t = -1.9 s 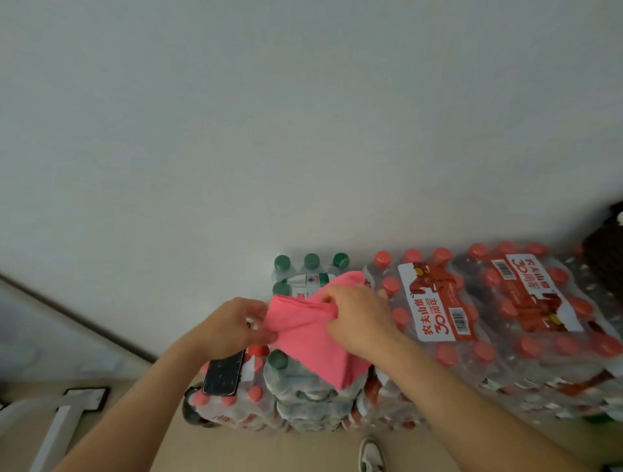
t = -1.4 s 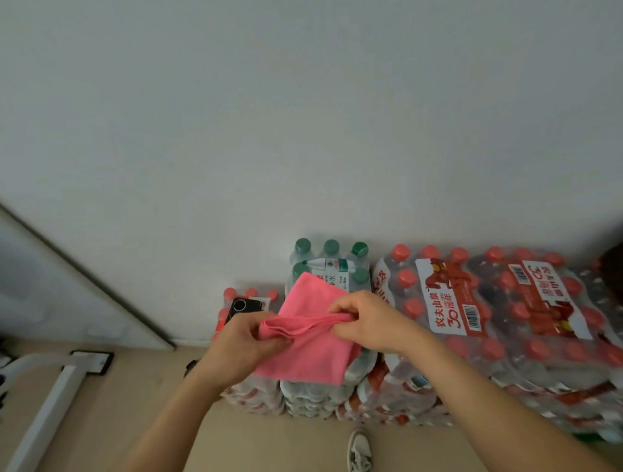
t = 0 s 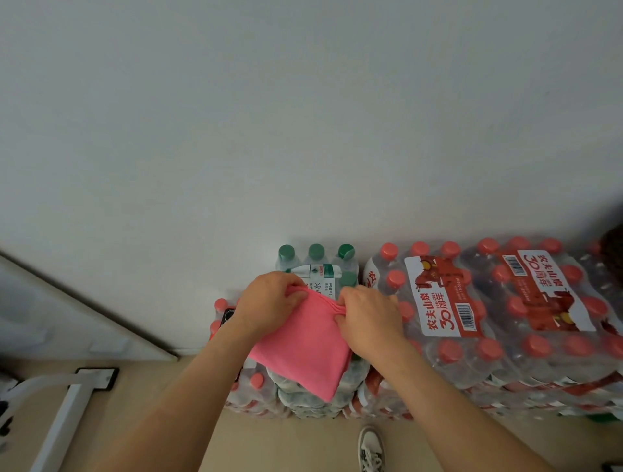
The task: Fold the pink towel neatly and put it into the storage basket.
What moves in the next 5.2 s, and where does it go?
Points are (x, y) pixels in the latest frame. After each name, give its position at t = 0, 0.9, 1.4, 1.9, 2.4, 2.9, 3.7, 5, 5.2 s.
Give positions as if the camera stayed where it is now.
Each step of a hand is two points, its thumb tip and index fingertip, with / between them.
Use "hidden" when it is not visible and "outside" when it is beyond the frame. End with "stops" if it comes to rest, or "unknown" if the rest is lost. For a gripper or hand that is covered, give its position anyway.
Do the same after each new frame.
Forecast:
pink towel: (307, 341) (320, 267) (320, 294) (317, 310) (320, 302) (322, 297) (312, 303) (545, 243) outside
left hand: (302, 286)/(305, 281) (278, 301)/(288, 292) (301, 346)/(306, 312) (293, 339)/(294, 336) (288, 283)/(281, 294) (295, 278)/(290, 273) (285, 326)/(285, 324) (521, 248)/(488, 232) outside
right hand: (338, 304)/(340, 302) (337, 306)/(337, 300) (343, 341)/(324, 306) (345, 335)/(337, 323) (342, 288)/(344, 281) (339, 274)/(337, 265) (339, 326)/(332, 310) (593, 227)/(620, 213) outside

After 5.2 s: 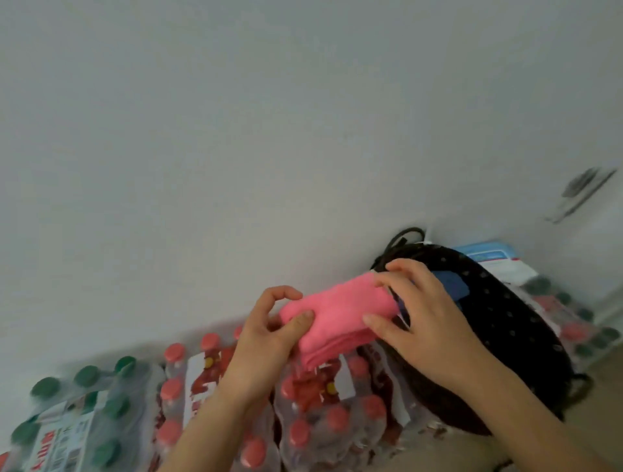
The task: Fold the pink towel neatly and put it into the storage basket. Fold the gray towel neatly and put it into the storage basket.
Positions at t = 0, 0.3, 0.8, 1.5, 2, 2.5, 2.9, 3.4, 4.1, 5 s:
pink towel: (336, 316) (424, 295) (451, 292) (435, 333) (426, 328) (452, 329) stops
left hand: (312, 316)/(307, 302) (411, 281)/(406, 275) (445, 275)/(441, 272) (422, 301)/(418, 305) (432, 269)/(424, 270) (434, 325)/(419, 312) (431, 291)/(439, 297) (398, 435)/(423, 441) outside outside
right hand: (362, 319)/(368, 286) (453, 305)/(448, 281) (482, 313)/(468, 282) (447, 340)/(429, 311) (455, 333)/(451, 328) (458, 305)/(449, 315) (474, 279)/(465, 285) outside/(517, 471) unknown

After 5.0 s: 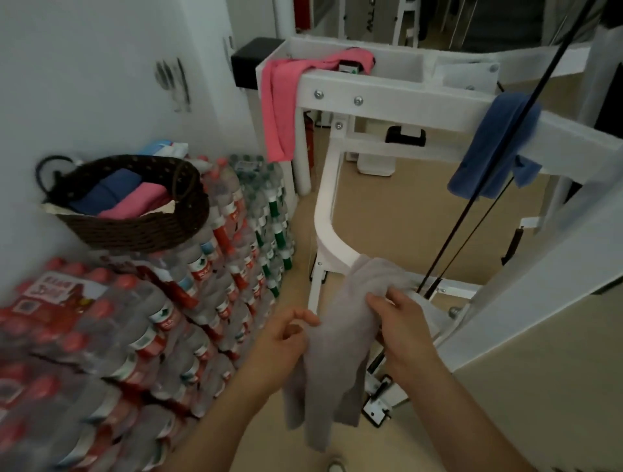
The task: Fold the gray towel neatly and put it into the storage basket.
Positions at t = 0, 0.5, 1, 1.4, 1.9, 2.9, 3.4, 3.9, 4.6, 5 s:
gray towel: (341, 341) outside hidden outside outside outside outside (3, 396) (44, 367) (0, 399)
left hand: (296, 339)/(317, 328) outside unknown
right hand: (369, 294)/(363, 295) outside unknown

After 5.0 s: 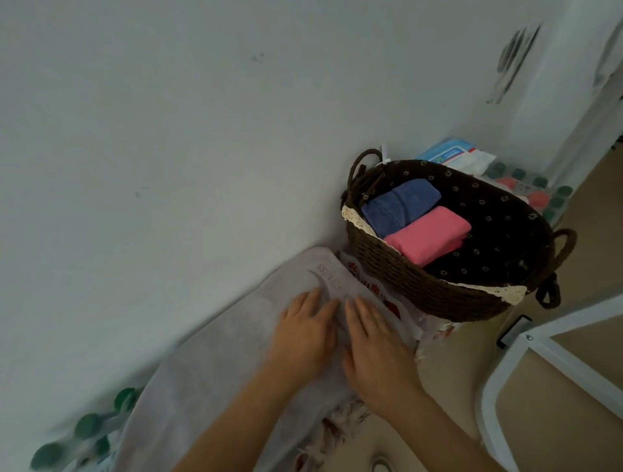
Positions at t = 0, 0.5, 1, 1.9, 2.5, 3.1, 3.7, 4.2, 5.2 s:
gray towel: (248, 375) (248, 375) (255, 385) (240, 422) (220, 420) (210, 417) (210, 412) (208, 426) (220, 398)
left hand: (329, 328)/(333, 302) (145, 446)/(144, 419) outside outside outside outside outside outside outside
right hand: (348, 354)/(352, 320) (249, 377)/(248, 332) (109, 450)/(96, 459) outside outside outside/(61, 462) (9, 458)/(25, 441) outside (77, 471)/(90, 437)

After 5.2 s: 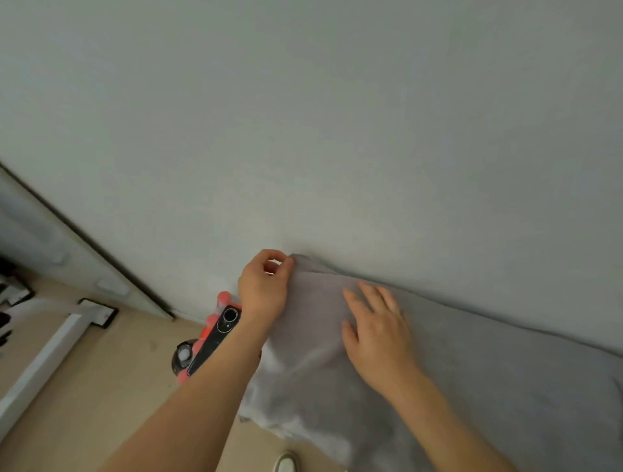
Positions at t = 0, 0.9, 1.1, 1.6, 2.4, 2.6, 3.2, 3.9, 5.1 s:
gray towel: (438, 380) (441, 402) (438, 408) (456, 415) (450, 418) (444, 412) (457, 416) outside (551, 445)
left hand: (292, 257)/(290, 261) (269, 394)/(256, 371) (259, 395)/(259, 386) (242, 418)/(250, 374) (286, 324)/(303, 314) (289, 292)/(283, 279) (302, 290)/(307, 270) (553, 298)/(567, 294) outside
right hand: (346, 323)/(347, 302) outside/(314, 413) outside/(317, 420) outside/(314, 465) (299, 407)/(296, 420) (324, 414)/(333, 447) (367, 439)/(359, 446) outside outside

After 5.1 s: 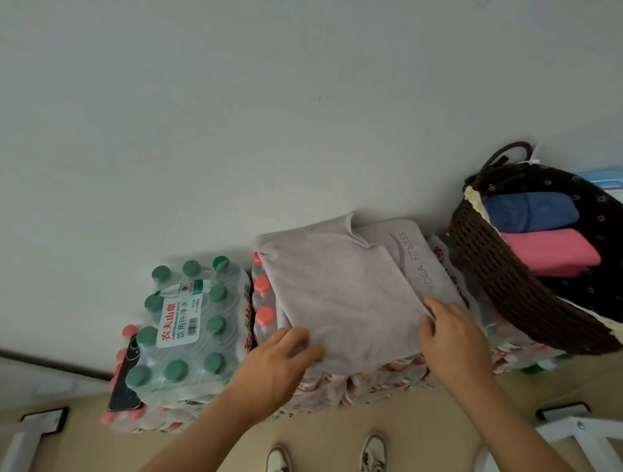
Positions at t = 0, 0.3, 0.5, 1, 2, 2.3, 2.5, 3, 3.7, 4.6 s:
gray towel: (350, 297) (338, 317) (347, 324) (345, 317) (359, 317) (359, 320) (354, 320) (254, 382) (321, 319) (324, 316)
left hand: (301, 368)/(318, 354) (337, 416)/(349, 395) (332, 320)/(348, 308) (348, 258)/(353, 258) (380, 254)/(380, 255) (363, 254)/(362, 253) (325, 256)/(312, 259) (172, 346)/(125, 376) (257, 269)/(253, 268) (249, 267)/(250, 270)
right hand: (426, 317)/(428, 301) (428, 333)/(428, 318) (429, 329)/(429, 317) (433, 339)/(441, 342) (442, 325)/(449, 326) (448, 314)/(455, 316) (433, 290)/(435, 289) (391, 288)/(384, 285) (369, 237)/(364, 240) (374, 249)/(374, 243)

